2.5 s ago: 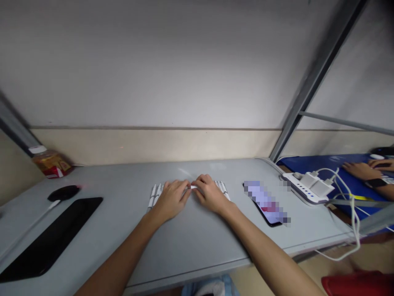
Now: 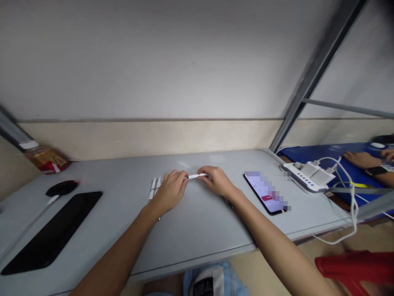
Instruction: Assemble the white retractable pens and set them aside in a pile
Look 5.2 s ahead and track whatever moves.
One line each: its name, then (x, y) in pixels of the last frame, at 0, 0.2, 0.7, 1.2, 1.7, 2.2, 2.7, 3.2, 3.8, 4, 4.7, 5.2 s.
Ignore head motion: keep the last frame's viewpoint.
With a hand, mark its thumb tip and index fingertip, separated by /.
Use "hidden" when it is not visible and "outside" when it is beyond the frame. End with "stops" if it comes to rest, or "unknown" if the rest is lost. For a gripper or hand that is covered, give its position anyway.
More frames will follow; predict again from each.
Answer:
white retractable pen: (194, 176) (193, 178) (196, 174) (196, 175) (194, 174) (194, 175) (194, 174) (219, 167) (220, 166) (219, 167) (218, 168) (211, 174)
left hand: (188, 181)/(189, 181) (188, 180)/(189, 181) (185, 178)/(186, 182) (185, 178)/(186, 180) (185, 178)/(186, 181) (183, 178)/(183, 184) (182, 178)/(184, 182) (186, 179)/(188, 177) (179, 180)/(183, 177) (177, 179)/(179, 176) (170, 180)/(167, 181) (173, 181)/(169, 182)
right hand: (201, 177)/(197, 176) (200, 176)/(198, 178) (201, 176)/(202, 173) (203, 171)/(204, 178) (202, 177)/(202, 172) (201, 177)/(199, 175) (203, 172)/(203, 182) (219, 155)/(216, 151) (220, 154)/(218, 147) (220, 155)/(217, 148) (218, 156)/(216, 151) (209, 169)/(208, 162)

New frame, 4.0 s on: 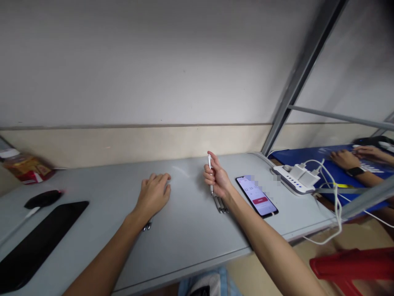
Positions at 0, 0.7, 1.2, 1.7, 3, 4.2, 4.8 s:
white retractable pen: (211, 172) (210, 173) (202, 179) (207, 183) hidden hidden hidden
white retractable pen: hidden hidden (161, 187) (163, 190) (182, 184) (185, 181) (182, 181)
left hand: (168, 185)/(170, 182) (161, 186)/(158, 187) (164, 187)/(161, 188) (167, 188)/(163, 188) (185, 188)/(185, 191) (174, 183)/(175, 187) (171, 183)/(171, 190)
right hand: (210, 159)/(208, 153) (209, 161)/(207, 156) (200, 174)/(199, 167) (203, 177)/(204, 173) (186, 184)/(186, 183) (192, 175)/(196, 189) (189, 183)/(188, 180)

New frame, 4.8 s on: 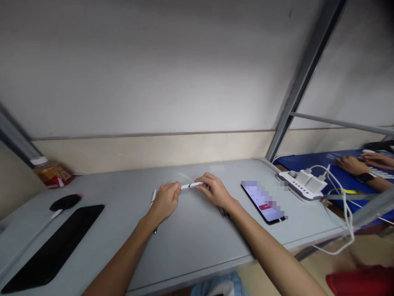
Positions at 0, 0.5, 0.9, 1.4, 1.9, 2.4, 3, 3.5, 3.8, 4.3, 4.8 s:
white retractable pen: (190, 186) (190, 192) (189, 192) (189, 192) (192, 192) (193, 194) (189, 187) (186, 184) (193, 186) stops
left hand: (181, 187)/(180, 195) (186, 193)/(187, 194) (189, 194)/(189, 195) (188, 193)/(189, 198) (190, 194)/(190, 196) (190, 194)/(189, 199) (186, 190)/(193, 187) (184, 187)/(190, 183) (186, 190)/(192, 189) (190, 192)/(190, 195) (188, 192)/(188, 195)
right hand: (198, 187)/(196, 185) (198, 192)/(193, 191) (194, 193)/(190, 193) (192, 195)/(192, 195) (193, 194)/(191, 194) (199, 195)/(193, 194) (204, 186)/(200, 186) (204, 180)/(201, 178) (199, 188)/(195, 185) (195, 191)/(193, 189) (199, 190)/(196, 186)

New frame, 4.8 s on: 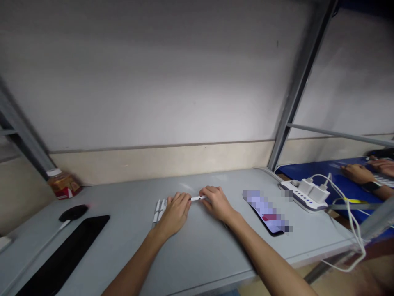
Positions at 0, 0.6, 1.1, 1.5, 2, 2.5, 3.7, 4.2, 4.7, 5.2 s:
white retractable pen: (196, 198) (194, 198) (195, 196) (196, 196) (196, 198) (194, 197) (220, 192) (221, 193) stops
left hand: (191, 203)/(192, 206) (189, 201)/(190, 205) (186, 200)/(187, 204) (186, 200)/(188, 203) (186, 200)/(188, 203) (186, 200)/(188, 203) (184, 198)/(185, 197) (175, 200)/(177, 197) (169, 203)/(169, 205) (172, 202)/(169, 201)
right hand: (202, 200)/(200, 196) (202, 197)/(202, 200) (203, 197)/(202, 192) (204, 195)/(204, 196) (205, 193)/(207, 204) (204, 197)/(203, 195) (220, 176)/(218, 177) (221, 177)/(220, 175) (219, 177)/(218, 177) (219, 177)/(217, 180)

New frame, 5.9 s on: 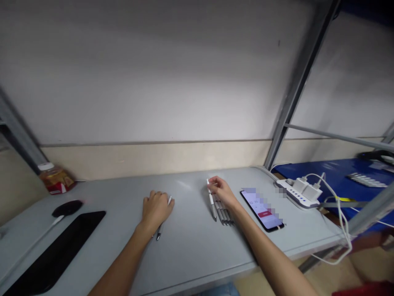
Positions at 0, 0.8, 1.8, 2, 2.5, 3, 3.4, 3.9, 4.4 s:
white retractable pen: (211, 200) (213, 207) (215, 212) stops
white retractable pen: (164, 220) (175, 195) (191, 197) (195, 190) (196, 193) (196, 193) (194, 195) (190, 196) (193, 195)
left hand: (173, 199)/(167, 206) (178, 193)/(177, 196) (190, 200)/(193, 195) (186, 195)/(189, 195) (186, 196)/(188, 197) (187, 197)/(190, 199) (184, 197)/(184, 204) (181, 197)/(178, 206) (186, 198)/(186, 204)
right hand: (208, 185)/(209, 183) (208, 194)/(208, 190) (198, 194)/(199, 200) (201, 188)/(202, 192) (203, 185)/(207, 200) (203, 186)/(207, 200) (201, 188)/(205, 201) (199, 194)/(198, 199) (199, 195)/(197, 195)

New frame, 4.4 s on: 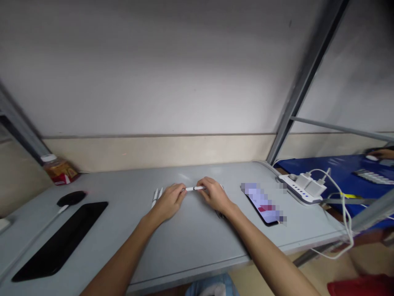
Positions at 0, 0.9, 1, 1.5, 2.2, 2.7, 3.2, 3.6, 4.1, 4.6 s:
white retractable pen: (193, 188) (191, 192) (194, 190) (193, 191) (193, 187) (185, 184) (190, 184) (193, 187) (194, 191) (193, 191)
left hand: (186, 191)/(186, 197) (186, 192)/(185, 197) (187, 192)/(186, 197) (188, 194)/(188, 196) (187, 191)/(193, 189) (183, 188)/(188, 186) (185, 189)/(189, 187) (187, 191)/(189, 190) (189, 193)/(190, 195) (189, 193)/(191, 195)
right hand: (199, 189)/(197, 189) (199, 192)/(195, 192) (200, 193)/(196, 190) (200, 192)/(196, 191) (205, 188)/(199, 185) (210, 177)/(208, 173) (208, 183)/(202, 180) (204, 188)/(196, 185) (200, 191)/(195, 190) (199, 190)/(196, 193)

